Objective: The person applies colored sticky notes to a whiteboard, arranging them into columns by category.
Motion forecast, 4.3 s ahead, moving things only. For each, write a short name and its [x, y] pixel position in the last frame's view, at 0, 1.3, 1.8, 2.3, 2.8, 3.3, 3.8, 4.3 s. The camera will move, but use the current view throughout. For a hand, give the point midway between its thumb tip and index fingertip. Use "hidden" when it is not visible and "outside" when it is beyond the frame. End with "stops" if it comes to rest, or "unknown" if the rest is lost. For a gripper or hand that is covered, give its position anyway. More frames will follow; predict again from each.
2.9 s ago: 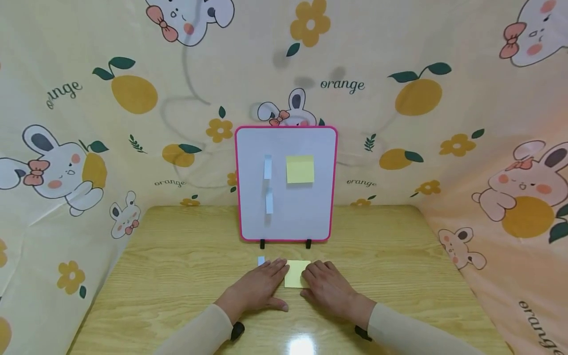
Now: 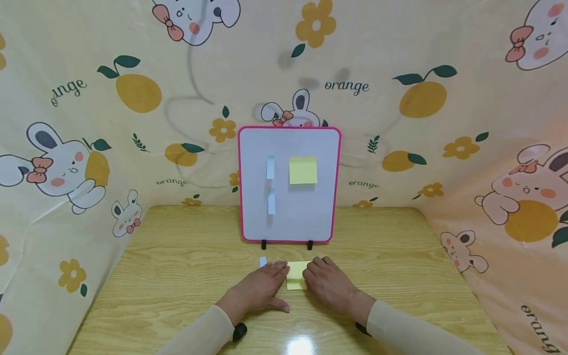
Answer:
yellow square sticky note: [299, 271] [297, 268] [296, 264] [296, 256] [298, 251] [307, 232] [306, 198] [302, 193]
left hand: [295, 287] [297, 299] stops
right hand: [315, 279] [315, 275] [315, 263] [315, 252] [318, 245] [323, 236] [320, 202] [314, 195]

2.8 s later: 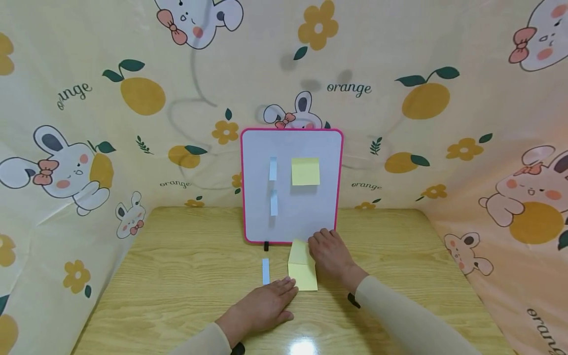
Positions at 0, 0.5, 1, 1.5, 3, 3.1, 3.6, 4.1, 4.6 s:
yellow square sticky note: [301, 252] [309, 234] [308, 199] [304, 195] [303, 198] [304, 199] [304, 197] [303, 196] [302, 202]
right hand: [320, 247] [326, 237] [323, 204] [317, 197] [317, 202] [316, 203] [316, 200] [315, 198] [313, 207]

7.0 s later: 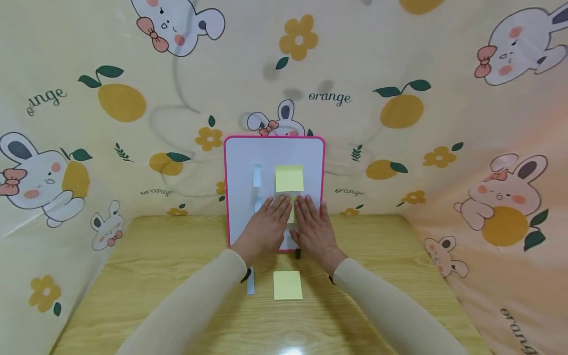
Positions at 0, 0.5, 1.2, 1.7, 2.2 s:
left hand: [293, 218] [289, 215] [282, 217] [290, 217] [285, 220]

